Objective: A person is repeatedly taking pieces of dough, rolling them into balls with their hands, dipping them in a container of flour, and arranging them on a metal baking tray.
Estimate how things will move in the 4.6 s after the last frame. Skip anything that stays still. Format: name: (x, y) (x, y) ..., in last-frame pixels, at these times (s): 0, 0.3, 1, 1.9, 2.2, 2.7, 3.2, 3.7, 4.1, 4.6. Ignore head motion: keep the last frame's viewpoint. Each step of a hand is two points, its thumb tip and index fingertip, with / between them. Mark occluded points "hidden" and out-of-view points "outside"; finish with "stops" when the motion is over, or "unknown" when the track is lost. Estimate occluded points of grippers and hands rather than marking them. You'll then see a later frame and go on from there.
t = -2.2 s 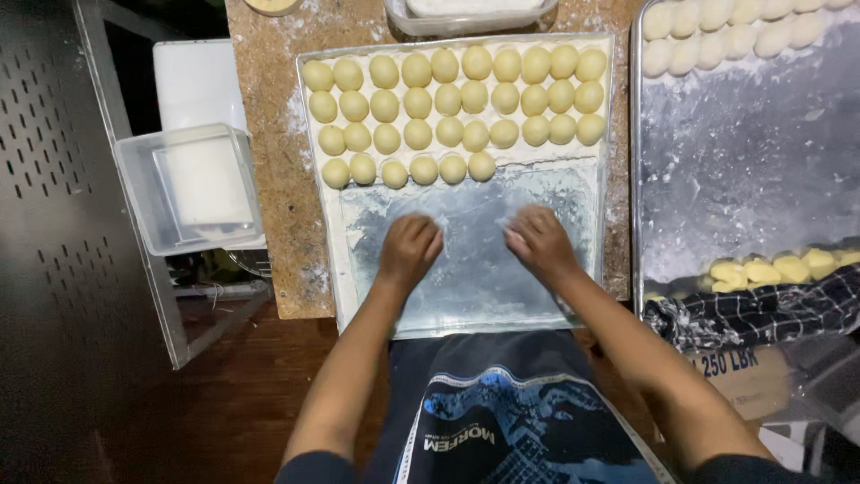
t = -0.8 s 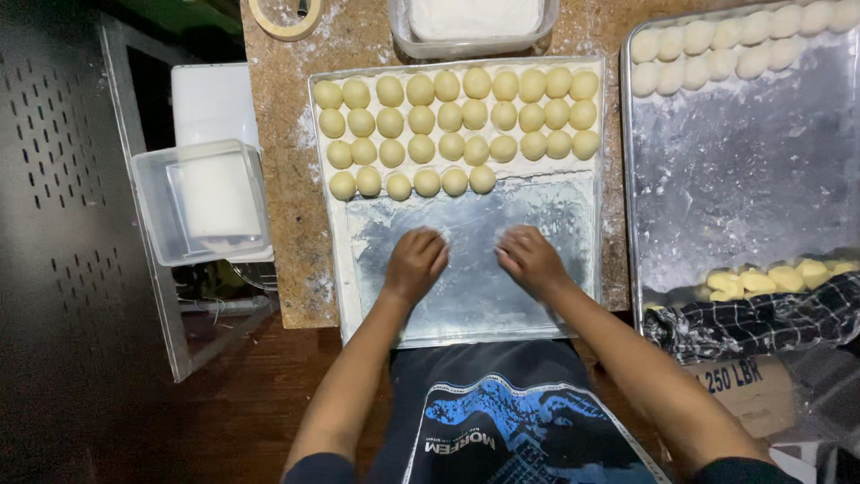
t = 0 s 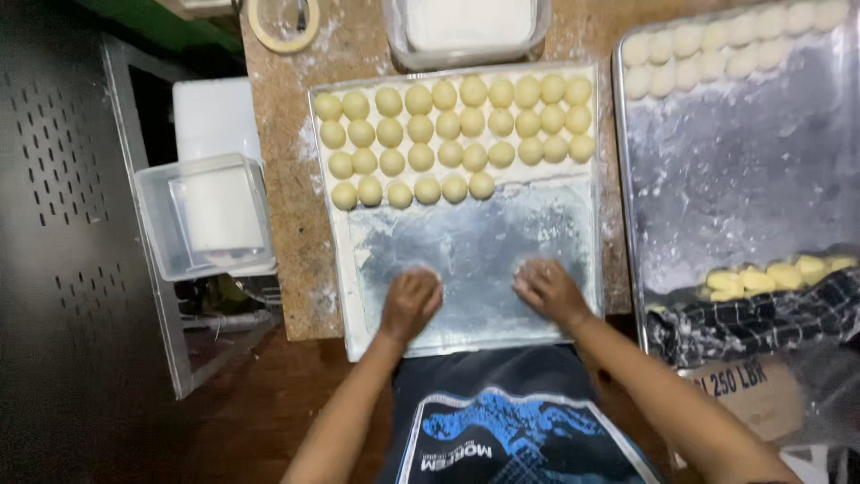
dough ball: (520, 270) (515, 259) (518, 272) (518, 230) (516, 104) (490, 25) (482, 9) (483, 14) stops
dough ball: hidden hidden hidden (438, 278) (437, 242) (461, 33) (454, 13) hidden hidden hidden
left hand: (441, 286)/(437, 285) (436, 269)/(432, 269) (440, 269)/(436, 271) (445, 297)/(439, 265) (448, 256)/(442, 232) (458, 24)/(456, 24) (450, 19)/(448, 3) (451, 16)/(453, 10) (447, 20)/(455, 3) (445, 23)/(454, 12)
right hand: (516, 283)/(519, 275) (506, 268)/(509, 262) (515, 296)/(517, 262) (513, 241)/(514, 218) (504, 124)/(517, 82) (481, 22)/(489, 18) (477, 21)/(487, 4) (481, 24)/(483, 3) (486, 27)/(487, 13) (490, 29)/(494, 17)

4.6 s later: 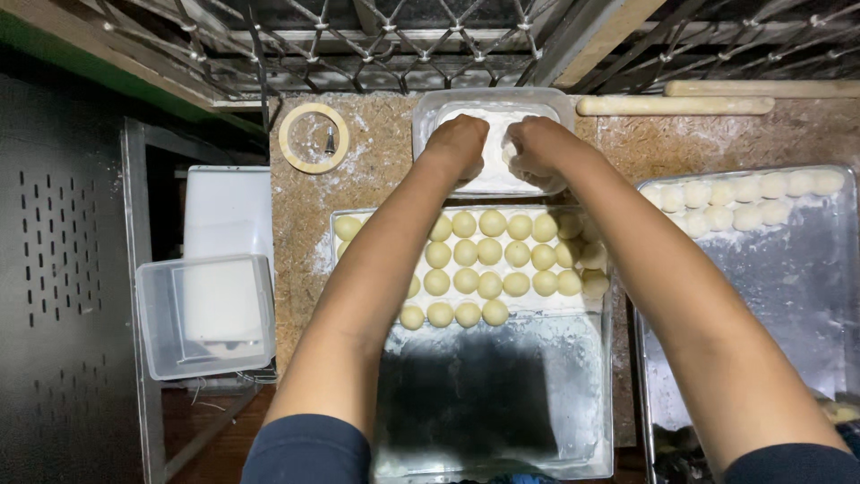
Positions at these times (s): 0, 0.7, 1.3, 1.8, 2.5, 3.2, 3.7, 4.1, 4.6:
dough ball: (511, 151) (509, 155) (704, 266) (827, 226) (798, 217) stops
dough ball: hidden hidden (588, 228) (673, 299) (794, 281) (824, 214) stops
dough piece shaped into a ball: hidden hidden hidden hidden (782, 432) (782, 432) (749, 434) (741, 436) (661, 393)
dough piece shaped into a ball: hidden hidden hidden hidden (813, 430) (813, 430) (748, 429) (811, 432) (808, 398)
left hand: (471, 155)/(480, 144) (472, 155)/(478, 144) (595, 220)/(586, 214) (689, 297)/(673, 284) (730, 311)/(727, 283) (700, 343)/(703, 324) (736, 450)/(740, 414) (726, 431)/(719, 420) (657, 396)/(662, 383)
right hand: (514, 163)/(518, 152) (506, 162)/(500, 147) (707, 262)/(704, 246) (803, 243)/(846, 224) (789, 285)/(796, 262) (792, 291)/(801, 268) (727, 428)/(730, 411) (794, 431)/(784, 408) (811, 399)/(811, 376)

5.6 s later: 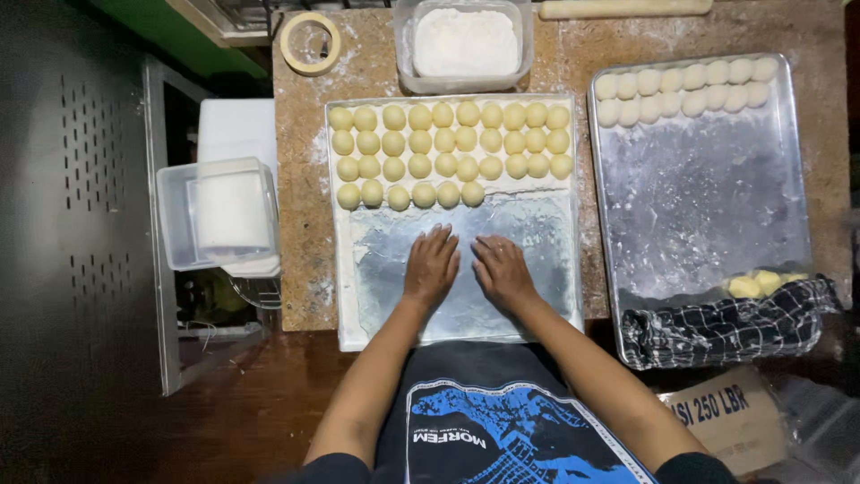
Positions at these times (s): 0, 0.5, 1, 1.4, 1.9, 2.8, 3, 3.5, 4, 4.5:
left hand: (459, 251)/(458, 237) (447, 244)/(447, 231) (426, 255)/(423, 242) (428, 261)/(425, 254) (433, 284)/(431, 280) (451, 248)/(447, 247) (425, 287)/(424, 282) (455, 261)/(451, 258) (421, 267)/(416, 266) (453, 264)/(449, 263)
right hand: (475, 261)/(472, 244) (489, 241)/(496, 221) (504, 249)/(507, 237) (504, 256)/(508, 250) (505, 280)/(503, 278) (476, 255)/(479, 252) (506, 279)/(509, 277) (466, 266)/(469, 264) (512, 263)/(517, 261) (471, 263)/(474, 261)

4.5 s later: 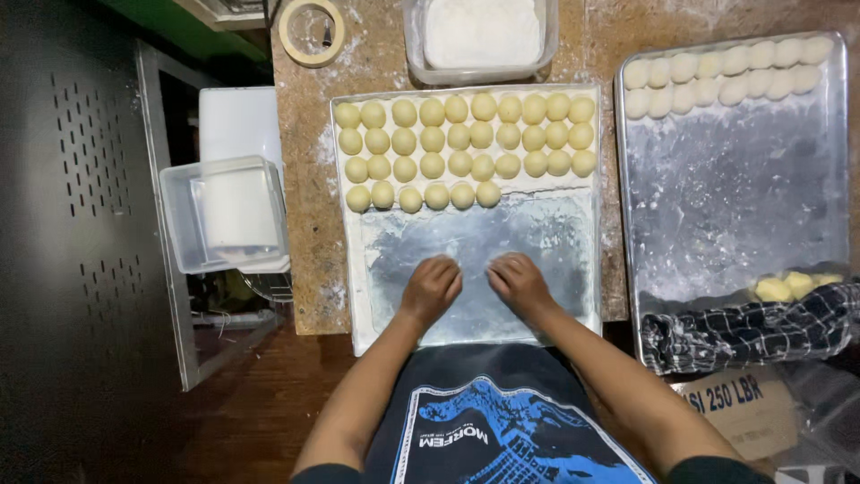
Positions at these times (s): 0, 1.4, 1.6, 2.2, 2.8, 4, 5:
left hand: (466, 272)/(462, 271) (471, 282)/(466, 282) (446, 274)/(443, 275) (451, 261)/(448, 260) (472, 292)/(457, 266) (443, 270)/(438, 273) (404, 255)/(378, 224)
right hand: (485, 270)/(488, 268) (483, 280)/(486, 277) (513, 276)/(516, 273) (515, 292)/(539, 255) (491, 281)/(521, 258) (498, 278)/(507, 258) (520, 287)/(509, 257)

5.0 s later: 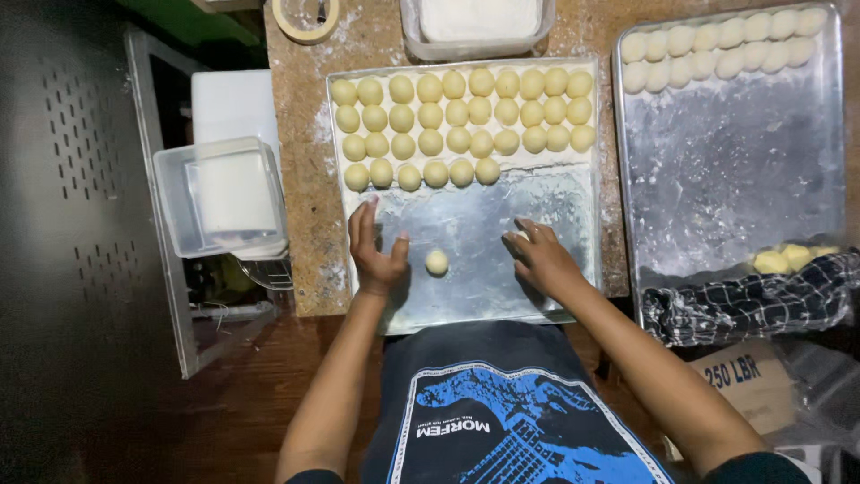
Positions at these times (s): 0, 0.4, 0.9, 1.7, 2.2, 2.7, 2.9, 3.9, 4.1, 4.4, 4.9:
dough piece shaped into a ball: (437, 262) (437, 263) (458, 197) (465, 37) (454, 28) hidden hidden (585, 141) (573, 130) (617, 121) (683, 112)
dough piece shaped into a ball: hidden (517, 247) (527, 193) (487, 33) (492, 15) (486, 32) (480, 21) (720, 97) (652, 106) stops
left hand: (402, 232)/(376, 201) (439, 277)/(437, 256) (452, 198)/(457, 192) (467, 50)/(457, 48) (453, 25)/(452, 18) (455, 36)/(461, 25) (459, 33)/(466, 20) (600, 141)/(589, 131) (586, 130)/(574, 119) (628, 120)/(616, 103) (675, 151)/(688, 126)
right hand: (518, 264)/(507, 235) (520, 258)/(513, 243) (525, 198)/(520, 175) (490, 64)/(490, 54) (490, 37)/(492, 25) (491, 44)/(484, 31) (488, 39)/(480, 18) (675, 110)/(703, 92) (635, 141)/(659, 119) (635, 134)/(671, 103) (680, 182)/(705, 161)

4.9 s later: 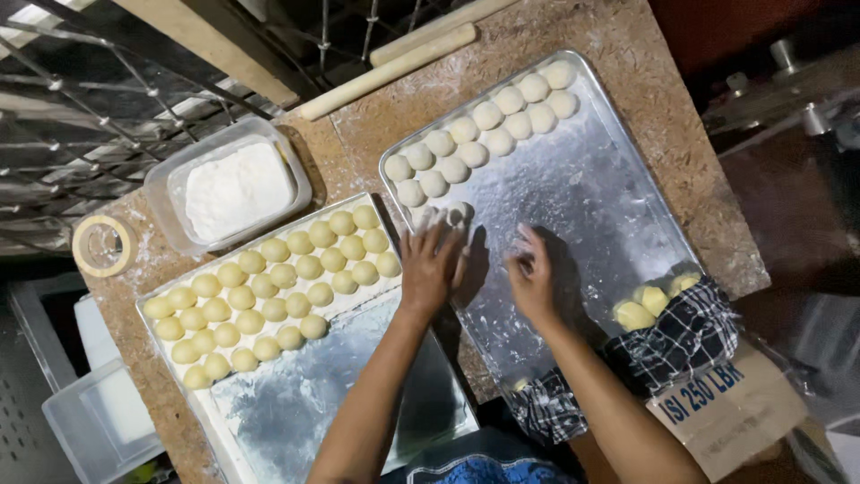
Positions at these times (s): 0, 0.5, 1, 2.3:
yellow dough piece: (632, 316) (632, 316) hidden (580, 297)
yellow dough piece: (653, 300) (653, 300) (655, 294) (647, 271)
left hand: (465, 253)/(463, 228) (445, 266)/(437, 247) (536, 338)/(541, 326) (570, 307)/(574, 275)
right hand: (509, 258)/(526, 228) (445, 218)/(447, 190) (592, 295)/(585, 271) (648, 279)/(653, 253)

